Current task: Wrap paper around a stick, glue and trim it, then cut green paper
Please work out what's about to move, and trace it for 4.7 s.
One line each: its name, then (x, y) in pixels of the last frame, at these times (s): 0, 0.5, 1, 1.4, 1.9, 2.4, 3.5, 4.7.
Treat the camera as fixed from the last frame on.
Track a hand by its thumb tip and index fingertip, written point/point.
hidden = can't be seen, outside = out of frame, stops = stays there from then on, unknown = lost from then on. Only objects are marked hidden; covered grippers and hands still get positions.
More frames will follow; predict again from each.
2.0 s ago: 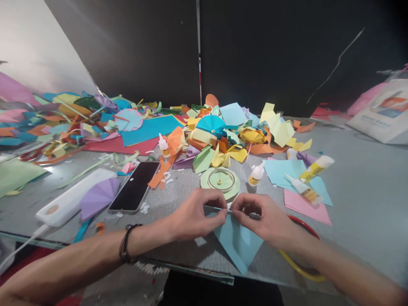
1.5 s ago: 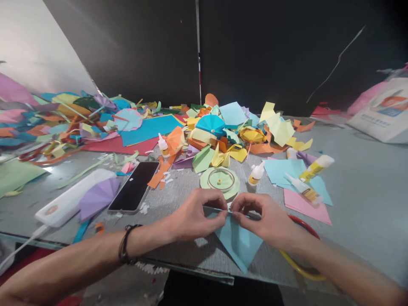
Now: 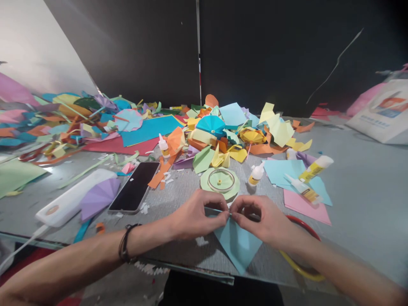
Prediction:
right hand: (229, 215)/(231, 220) (231, 220)/(233, 222) (232, 222)/(233, 222) (232, 219)/(233, 219) (230, 218)/(233, 221) (230, 224)/(234, 224) stops

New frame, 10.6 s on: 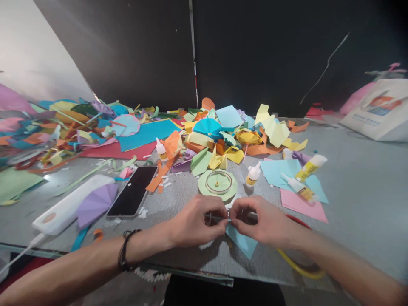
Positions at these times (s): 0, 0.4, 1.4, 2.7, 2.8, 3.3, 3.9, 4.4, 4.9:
light blue paper sheet: (242, 240) (243, 239) (241, 237) (241, 235) (241, 235) (241, 235) (240, 235) (240, 233) (239, 230)

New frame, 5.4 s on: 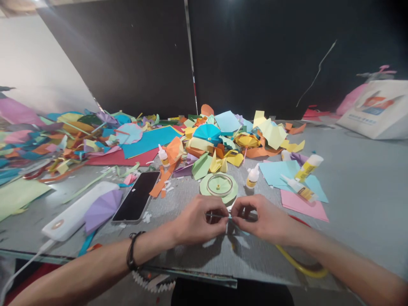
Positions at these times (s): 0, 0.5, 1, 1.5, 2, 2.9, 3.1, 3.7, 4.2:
light blue paper sheet: (233, 222) (231, 214) (231, 213) (231, 213) (233, 218) (234, 213) (232, 208) stops
left hand: (225, 221)/(227, 224) (222, 218)/(225, 220) (223, 216)/(224, 221) (224, 217)/(225, 223) (230, 224)/(229, 232) (227, 222)/(224, 227) (225, 215)/(222, 220) (232, 215)/(225, 221) (233, 214)/(225, 219)
right hand: (233, 221)/(234, 225) (236, 217)/(235, 220) (237, 215)/(236, 219) (236, 213)/(234, 215) (235, 219)/(235, 221) (229, 216)/(232, 217) (233, 198)/(237, 205) (235, 196)/(239, 202) (233, 201)/(238, 206)

